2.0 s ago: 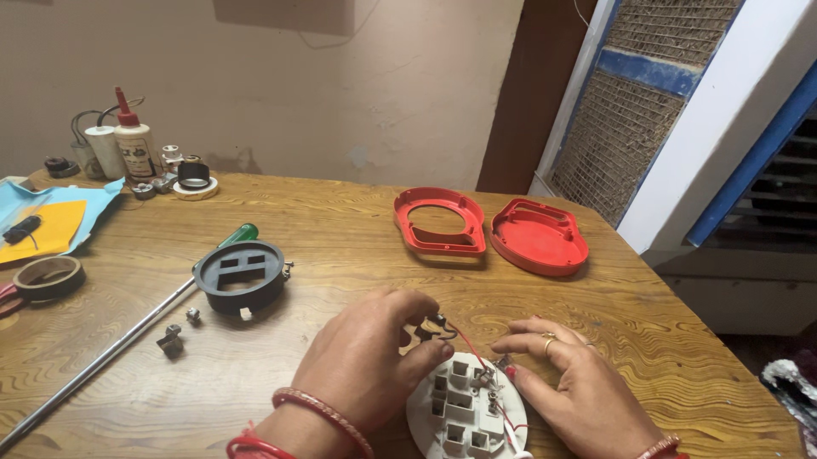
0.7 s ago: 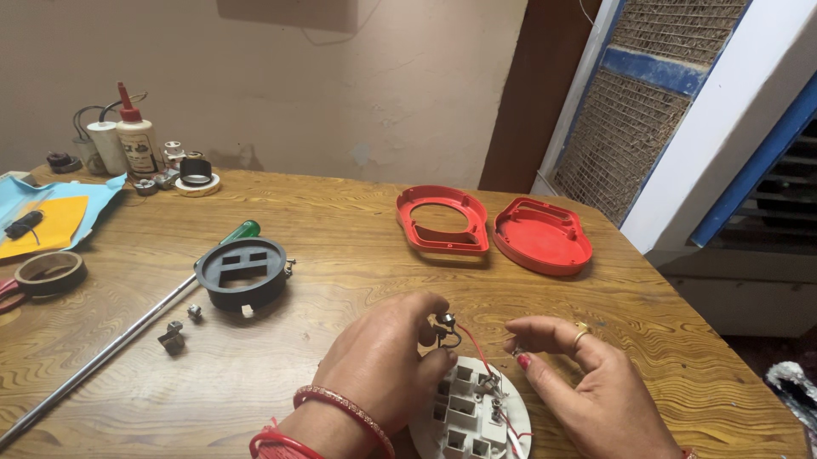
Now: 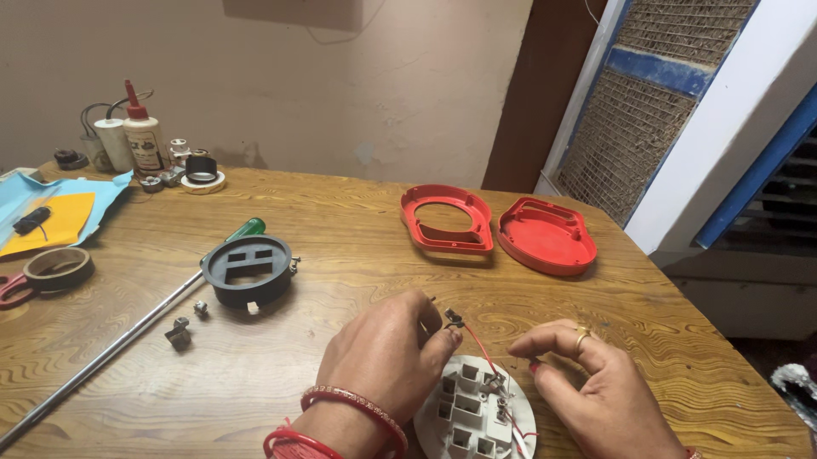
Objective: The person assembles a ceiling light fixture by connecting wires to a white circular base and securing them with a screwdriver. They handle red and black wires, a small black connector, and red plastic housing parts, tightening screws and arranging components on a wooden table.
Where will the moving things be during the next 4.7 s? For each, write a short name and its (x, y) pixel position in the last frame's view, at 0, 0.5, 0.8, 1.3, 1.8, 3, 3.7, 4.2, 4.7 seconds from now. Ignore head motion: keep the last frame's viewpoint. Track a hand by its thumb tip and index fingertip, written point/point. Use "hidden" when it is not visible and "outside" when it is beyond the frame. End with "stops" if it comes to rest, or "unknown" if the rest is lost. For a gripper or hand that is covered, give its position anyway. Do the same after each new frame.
left hand: (454, 333)/(431, 329) (463, 341)/(442, 333) (468, 342)/(452, 315) (443, 328)/(443, 293) (502, 319)/(479, 315) (460, 379)/(459, 369) (442, 393)/(444, 368) (465, 394)/(455, 382) (484, 374)/(466, 359)
right hand: (536, 368)/(522, 350) (533, 371)/(510, 344) (521, 380)/(491, 349) (528, 358)/(507, 336) (518, 341)/(512, 336) (517, 347)/(509, 351) (513, 344)/(507, 353) (515, 359)/(517, 362) (515, 353)/(513, 361)

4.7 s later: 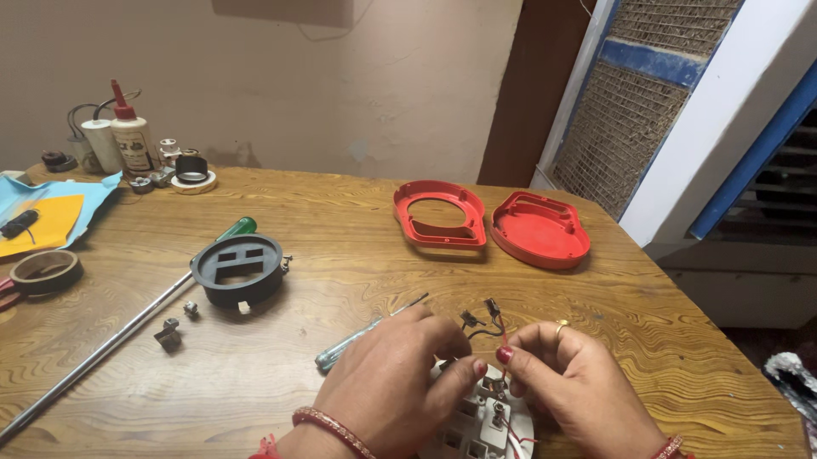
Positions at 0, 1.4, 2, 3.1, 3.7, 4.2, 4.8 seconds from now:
white circular socket base with wires: (477, 416) (490, 414) (492, 415) (466, 332) (471, 291) (462, 270) (451, 273)
left hand: (474, 368)/(456, 354) (482, 384)/(472, 378) (477, 390)/(473, 378) (457, 311)/(452, 295) (453, 272)/(453, 257) (456, 248)/(450, 240) (438, 260)/(435, 255)
right hand: (506, 346)/(505, 355) (516, 377)/(509, 373) (514, 390)/(501, 364) (491, 315)/(481, 299) (478, 286)/(469, 257) (472, 261)/(465, 240) (469, 229)/(474, 244)

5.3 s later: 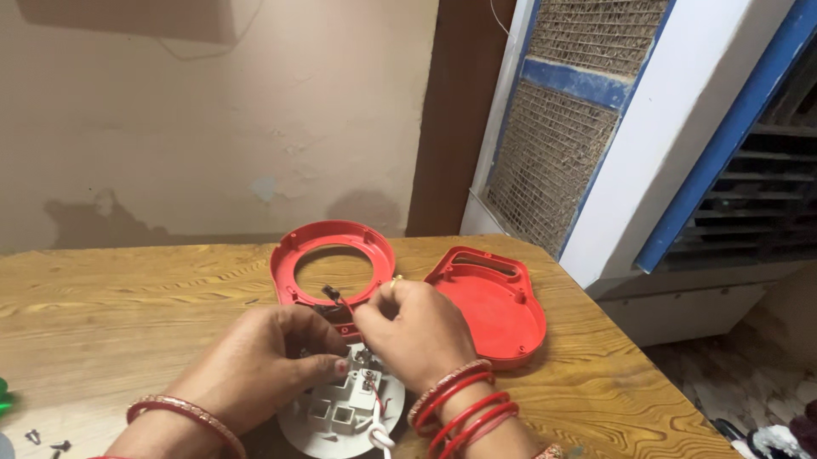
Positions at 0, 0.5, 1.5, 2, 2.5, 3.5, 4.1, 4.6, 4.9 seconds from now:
red housing half with round hole: (332, 273) (332, 273) (332, 273) (332, 273) (325, 281) (228, 286) (125, 303) (66, 311) (66, 311)
solid red housing half: (488, 306) (488, 306) (488, 306) (488, 306) (490, 312) (500, 302) (515, 294) stops
left hand: (351, 364)/(342, 361) (349, 376)/(346, 366) (332, 349)/(323, 334) (297, 303)/(289, 304) (307, 340)/(311, 319) (278, 314)/(249, 281) (210, 330)/(190, 335) (262, 293)/(242, 273) (280, 298)/(265, 298)
right hand: (364, 310)/(374, 320) (356, 308)/(371, 323) (369, 314)/(367, 323) (393, 272)/(402, 255) (377, 308)/(372, 276) (414, 310)/(435, 271) (458, 306)/(455, 273) (390, 299)/(399, 306) (378, 347)/(386, 350)

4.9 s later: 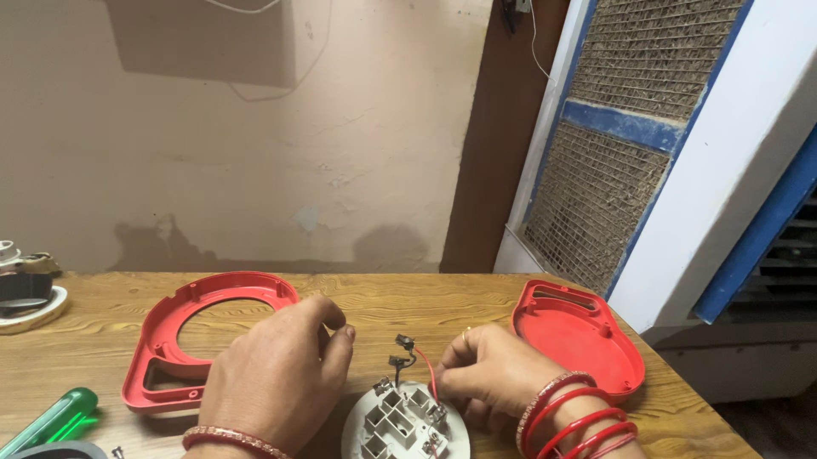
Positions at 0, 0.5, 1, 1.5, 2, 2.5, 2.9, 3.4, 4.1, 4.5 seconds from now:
white circular socket base with wires: (405, 426) (410, 429) (429, 418) (425, 432) (421, 437) (421, 441) (429, 441) stops
small clear-handled tester screwdriver: hidden hidden hidden hidden hidden hidden (350, 308) (396, 320) (361, 310) (354, 305)
left hand: (347, 330)/(330, 329) (364, 342)/(356, 344) (397, 363)/(385, 358) (370, 355)/(358, 350) (333, 376)/(315, 385) outside (345, 329)/(334, 317) (380, 345)/(383, 320) (374, 317)/(370, 298) (379, 315)/(366, 295)
right hand: (436, 385)/(443, 387) (436, 381)/(449, 392) (442, 366)/(447, 371) (436, 352)/(440, 365) (436, 347)/(438, 363) (437, 348)/(442, 361) (450, 291)/(449, 315) (421, 294)/(401, 319) (447, 279)/(437, 298) (435, 281)/(430, 299)

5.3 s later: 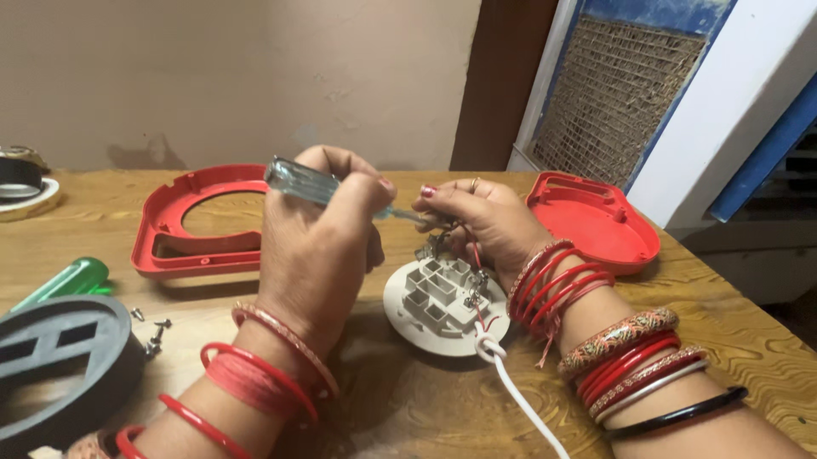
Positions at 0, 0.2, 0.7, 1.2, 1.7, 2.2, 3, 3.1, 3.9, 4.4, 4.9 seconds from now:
white circular socket base with wires: (446, 305) (446, 305) (445, 304) (445, 304) (456, 306) (464, 307) (455, 305) stops
small clear-handled tester screwdriver: (336, 194) (341, 199) (372, 200) (350, 190) (395, 210) (416, 221) (397, 213) stops
left hand: (375, 181)/(373, 188) (385, 184)/(386, 196) (418, 198)/(415, 193) (392, 204)/(403, 210) (438, 224)/(435, 230) (452, 233)/(445, 227) (427, 230)/(423, 231) (437, 226)/(430, 228) (440, 225)/(435, 227) (445, 224)/(435, 223) (430, 231)/(426, 232)

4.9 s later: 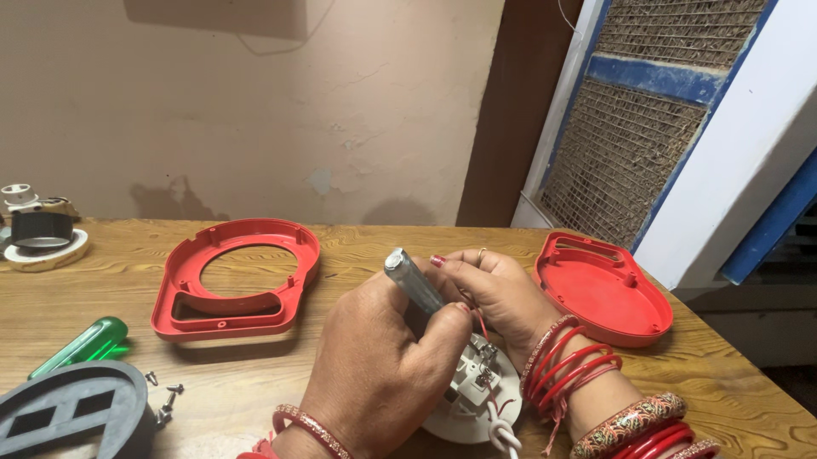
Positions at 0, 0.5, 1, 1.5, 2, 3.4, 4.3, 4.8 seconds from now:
small clear-handled tester screwdriver: (421, 289) (416, 290) (414, 288) (406, 285) (419, 290) (441, 297) (427, 290) (437, 293)
left hand: (448, 309)/(443, 306) (444, 306)/(451, 315) (439, 308)/(440, 317) (450, 296)/(452, 296) (456, 308)/(450, 304) (476, 316)/(471, 303) (463, 311)/(454, 306) (470, 316)/(462, 304)

